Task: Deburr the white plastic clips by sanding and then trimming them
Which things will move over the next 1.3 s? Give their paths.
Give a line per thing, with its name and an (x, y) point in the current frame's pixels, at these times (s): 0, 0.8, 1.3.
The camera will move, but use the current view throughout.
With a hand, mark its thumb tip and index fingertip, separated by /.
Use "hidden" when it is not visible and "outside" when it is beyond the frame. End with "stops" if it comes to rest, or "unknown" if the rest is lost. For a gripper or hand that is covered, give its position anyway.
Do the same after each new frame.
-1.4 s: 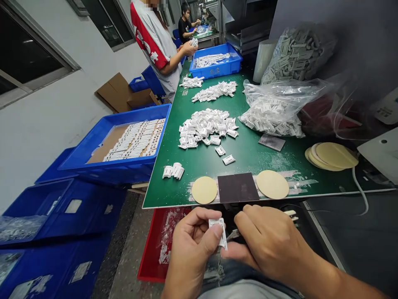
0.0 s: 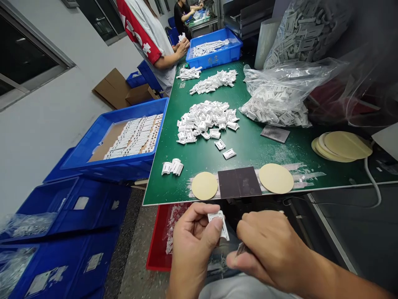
small metal trimming knife: (241, 248) (233, 235) (232, 234)
white plastic clip: (220, 224) (221, 235) (221, 235)
left hand: (222, 216)/(216, 212) (217, 219)/(225, 221) (217, 220)/(226, 222)
right hand: (233, 258)/(247, 254) (222, 258)/(238, 236) (223, 254)/(240, 239)

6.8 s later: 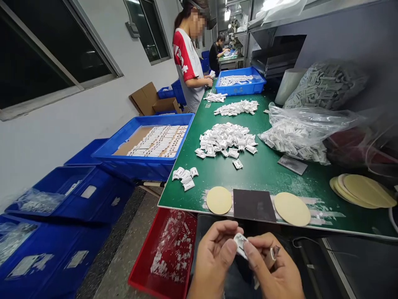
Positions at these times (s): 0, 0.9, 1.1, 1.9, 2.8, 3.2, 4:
small metal trimming knife: (272, 253) (247, 259) (247, 257) (247, 263) (253, 264) (244, 258) (243, 259)
white plastic clip: (241, 245) (231, 253) (232, 253) (235, 250) (235, 253) stops
left hand: (237, 238)/(236, 226) (233, 243)/(228, 237) (234, 243)/(230, 237) (238, 241)/(232, 237) (232, 233)/(234, 239) stops
right hand: (246, 240)/(247, 247) (239, 276)/(255, 269) (238, 274)/(253, 263) (242, 270)/(258, 271) (244, 281)/(246, 261) (236, 279)/(247, 264) (239, 274)/(251, 270)

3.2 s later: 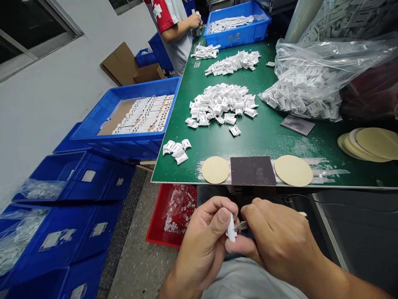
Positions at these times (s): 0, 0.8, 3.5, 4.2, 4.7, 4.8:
small metal trimming knife: (242, 226) (241, 226) hidden hidden (259, 220) (267, 214)
white plastic clip: (235, 130) (235, 130) hidden hidden (223, 214) (232, 216)

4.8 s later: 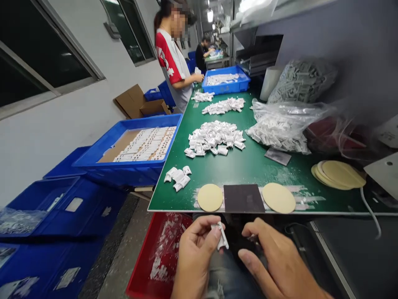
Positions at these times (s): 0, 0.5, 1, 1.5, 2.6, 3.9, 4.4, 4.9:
small metal trimming knife: (253, 238) (241, 245) (240, 245) (242, 252) (251, 257) (246, 262) (257, 275) (258, 244)
white plastic clip: (221, 237) (228, 243) (228, 243) (229, 241) (235, 247) (236, 249) hidden hidden
left hand: (222, 227)/(219, 222) (232, 232)/(226, 227) (234, 233)/(227, 228) (233, 232)/(227, 227) (231, 230)/(231, 233) (232, 233)/(233, 234) (196, 181)/(197, 180) (194, 175)/(192, 167)
right hand: (245, 251)/(243, 243) (233, 263)/(250, 249) (233, 257)/(251, 253) (236, 261)/(253, 257) (241, 271)/(252, 259) (243, 271)/(254, 271) (255, 281)/(260, 287) (251, 243)/(250, 253)

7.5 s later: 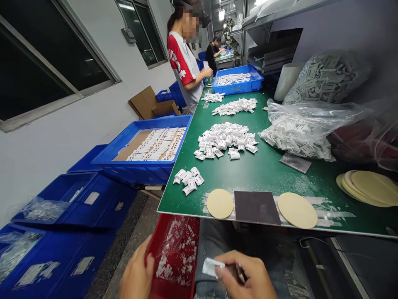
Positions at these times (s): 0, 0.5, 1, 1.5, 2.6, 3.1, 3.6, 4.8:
small metal trimming knife: (241, 273) (260, 272) (257, 272) (257, 262) (258, 271) (276, 270) (263, 281) (259, 282)
white plastic clip: (213, 267) (220, 245) (236, 260) (238, 260) (239, 259) (242, 252) (244, 273) (245, 278)
left hand: (155, 249)/(155, 237) (222, 239)/(221, 231) (240, 249)/(237, 244) (243, 249)/(239, 244) (243, 247)/(239, 243) (250, 252)/(246, 242) (247, 252)/(248, 256) (247, 250)/(245, 255)
right hand: (218, 266)/(215, 269) (249, 273)/(239, 258) (249, 294)/(265, 277) (249, 283)/(266, 272) (253, 281)/(272, 285) (255, 263)/(263, 288) outside/(262, 283) (254, 295)/(268, 293)

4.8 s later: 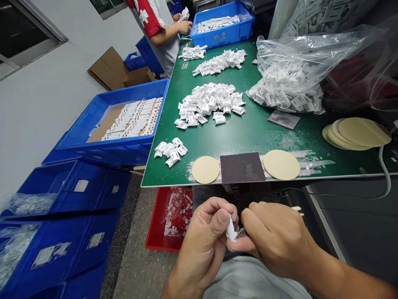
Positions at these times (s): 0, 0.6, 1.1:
small metal trimming knife: (241, 233) (261, 254) (263, 207)
left hand: (228, 208)/(227, 213) (196, 164)/(198, 165) (192, 138)/(192, 138)
right hand: (234, 245)/(250, 239) (243, 289)/(249, 272) (267, 206)/(260, 197)

